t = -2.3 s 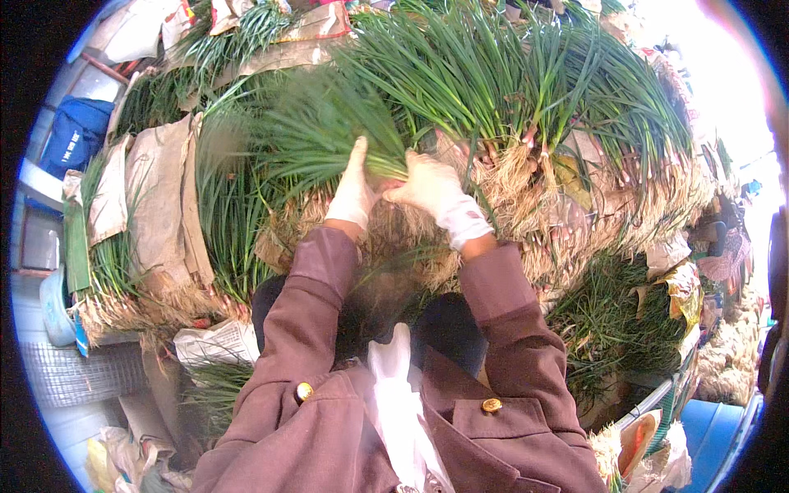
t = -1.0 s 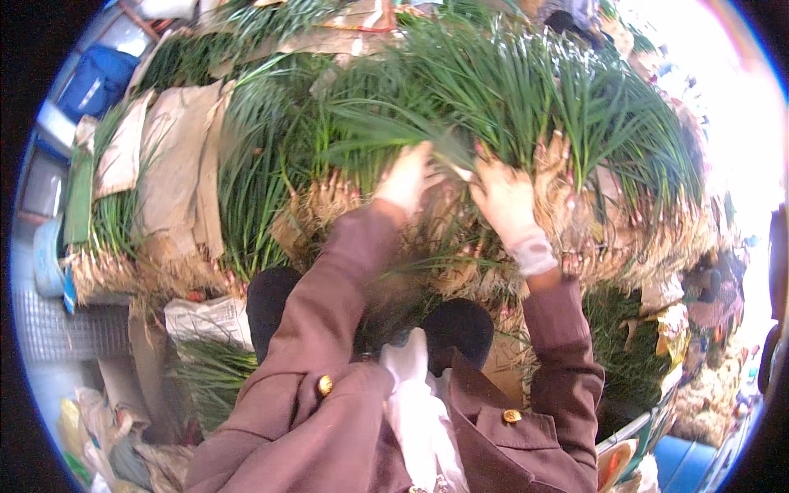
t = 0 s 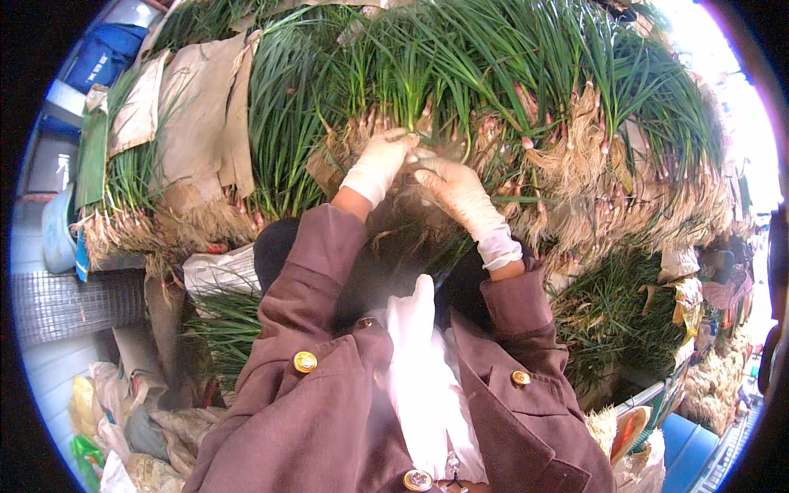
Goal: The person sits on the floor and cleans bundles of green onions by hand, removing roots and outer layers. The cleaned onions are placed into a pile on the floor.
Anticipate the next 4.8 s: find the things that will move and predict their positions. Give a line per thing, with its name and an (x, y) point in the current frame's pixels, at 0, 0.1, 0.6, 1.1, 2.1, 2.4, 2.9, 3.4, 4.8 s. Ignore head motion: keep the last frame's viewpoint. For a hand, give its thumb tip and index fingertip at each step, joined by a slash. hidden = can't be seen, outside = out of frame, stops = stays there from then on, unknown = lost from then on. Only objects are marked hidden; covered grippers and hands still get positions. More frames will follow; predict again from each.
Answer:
bunch of green onions: hidden hidden (383, 157) (333, 142) (233, 160) (285, 129) (436, 123) (411, 121) (379, 148)
left hand: (407, 133)/(409, 133) (379, 133)/(385, 134) (362, 191)/(379, 179) (350, 183)/(364, 176) (250, 175)/(269, 162) (305, 160)/(318, 151) (419, 169)/(430, 168) (414, 157)/(424, 154) (398, 187)/(408, 183)
right hand: (417, 176)/(413, 173) (414, 202)/(410, 203) (378, 188)/(379, 175) (432, 182)/(447, 183) (381, 305)/(378, 292) (412, 230)/(411, 221) (522, 155)/(525, 144) (435, 187)/(426, 175) (527, 210)/(535, 212)

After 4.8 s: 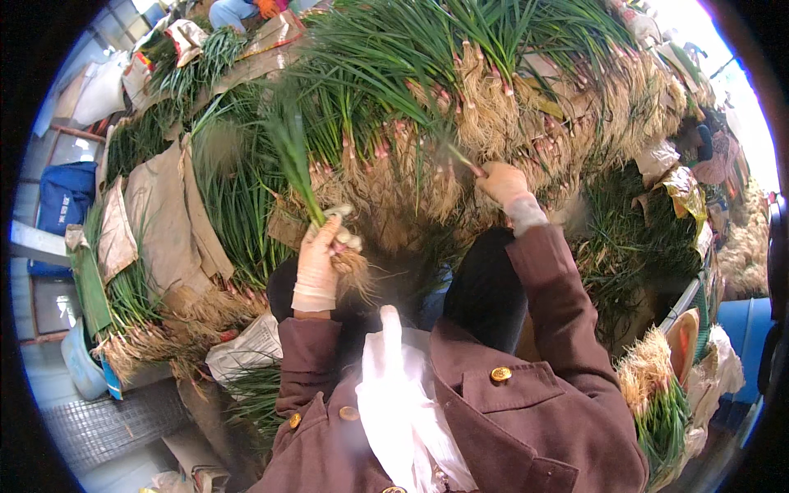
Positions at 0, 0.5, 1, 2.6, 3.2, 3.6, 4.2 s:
bunch of green onions: (308, 191) (344, 197) (337, 206) (300, 195) (331, 160) (323, 193) (331, 209)
left hand: (337, 216)/(346, 209) (370, 228)/(376, 225) (372, 239)/(365, 229) (333, 225)/(330, 212) (362, 185)/(367, 189) (353, 217)/(355, 213) (364, 228)/(361, 226)
right hand: (472, 184)/(483, 182) (385, 189)/(387, 193) (376, 174)/(379, 178) (430, 86)/(439, 78) (371, 161)/(375, 175) (387, 184)/(394, 196) (364, 196)/(365, 191)

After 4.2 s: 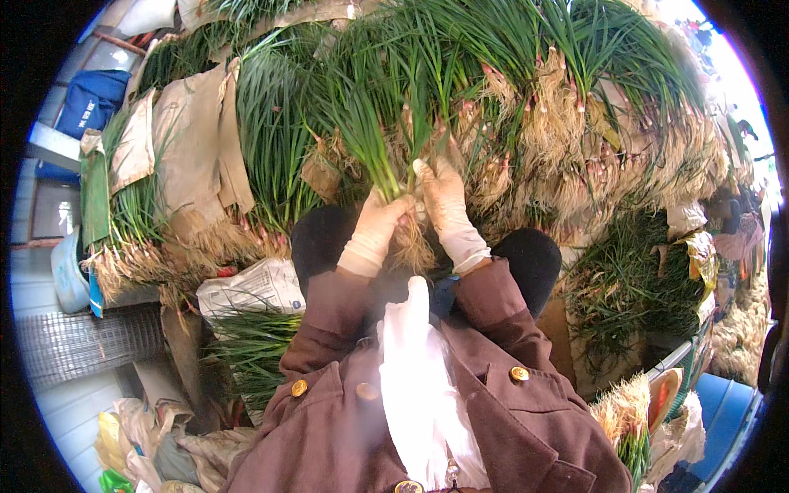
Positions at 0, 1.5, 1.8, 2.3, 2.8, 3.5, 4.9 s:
bunch of green onions: (380, 166) (298, 154) (360, 144) (383, 143) (357, 161) (354, 143) (382, 152)
left hand: (409, 195)/(405, 192) (317, 172)/(327, 166) (389, 166)/(390, 165) (410, 186)/(410, 178) (383, 226)/(380, 214) (374, 176)/(378, 171) (401, 195)/(401, 183)
right hand: (416, 163)/(416, 159) (430, 195)/(437, 183) (442, 146)/(451, 142) (405, 156)/(405, 165) (419, 191)/(430, 190) (587, 63)/(574, 54) (454, 249)/(464, 239)

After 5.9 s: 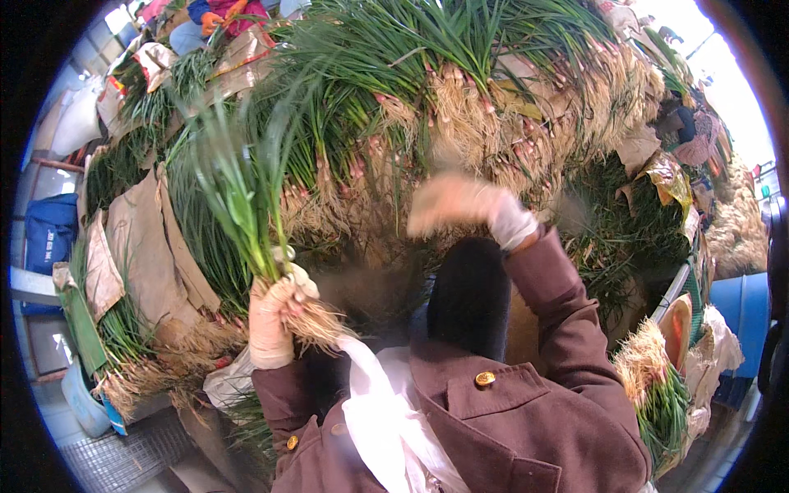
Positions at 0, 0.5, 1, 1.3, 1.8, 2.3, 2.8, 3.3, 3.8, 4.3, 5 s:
bunch of green onions: (259, 240) (310, 206) (306, 210) (335, 177) (224, 213) (285, 203) (347, 177) (342, 203) (293, 255) (321, 204) (332, 207)
left hand: (289, 276)/(290, 257) (337, 233)/(340, 222) (333, 239)/(336, 228) (373, 211)/(375, 200) (265, 229)/(263, 224) (317, 230)/(319, 222) (375, 214)/(381, 214) (369, 234)/(379, 228) (317, 291)/(322, 288) (363, 236)/(361, 227) (370, 246)/(370, 245)
right hand: (413, 218)/(423, 213) (470, 114)/(475, 111) (474, 78)/(466, 77) (401, 162)/(403, 164) (396, 210)/(396, 193) (503, 108)/(493, 107) (396, 227)/(399, 207) (381, 195)/(379, 208) (427, 248)/(432, 244) (451, 210)/(460, 208) (363, 204)/(369, 201)

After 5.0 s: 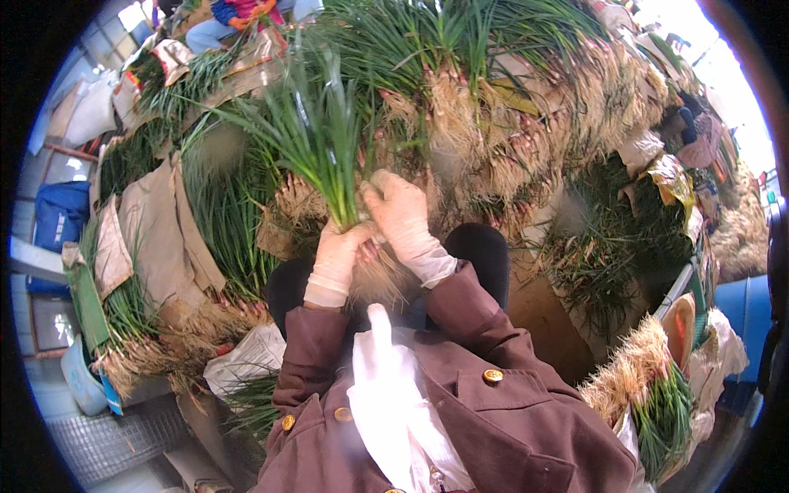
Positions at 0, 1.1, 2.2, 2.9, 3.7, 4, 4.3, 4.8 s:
bunch of green onions: (338, 187) (351, 167) (355, 194) (320, 200) (215, 149) (214, 139) (205, 132) (205, 133)
single green onion: hidden (423, 141) (394, 175) (364, 180) hidden hidden hidden hidden
left hand: (372, 225)/(372, 225) (379, 196)/(381, 195) (383, 238)/(380, 234) (349, 220)/(359, 213) (231, 127)/(240, 123) (258, 109)/(267, 112) (237, 103)/(246, 110) (227, 108)/(240, 112)
right hand: (367, 185)/(373, 184) (423, 212)/(424, 204) (395, 219)/(390, 214) (373, 263)/(369, 256) (312, 219)/(312, 197) (306, 200)/(309, 173) (362, 255)/(362, 249) (344, 239)/(333, 240)

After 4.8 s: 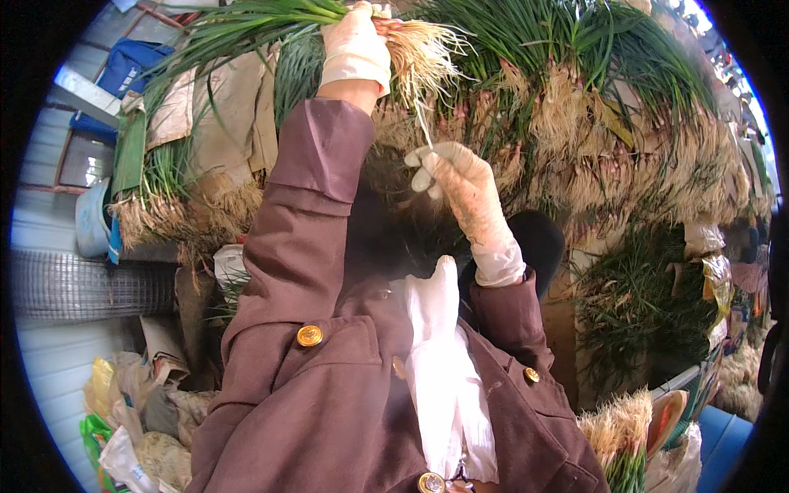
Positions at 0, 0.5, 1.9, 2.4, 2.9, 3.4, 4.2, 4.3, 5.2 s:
bunch of green onions: (330, 17) (341, 22) (204, 133) (178, 317) (277, 349) (270, 344) stops
left hand: (361, 6)/(372, 14) (374, 10)/(369, 14) (190, 124)/(203, 100) (196, 310)/(203, 300) (310, 339)/(319, 344) (347, 312)/(335, 311) (322, 309)/(326, 309) (314, 308)/(320, 307) (352, 384)/(342, 383)
right hand: (428, 158)/(415, 157) (424, 92)/(434, 90) (448, 195)/(447, 189) (453, 200)/(456, 200) (457, 198)/(460, 200) (457, 204)/(463, 205) (463, 209)/(471, 207) (463, 210)/(472, 207) (472, 208)/(479, 212)

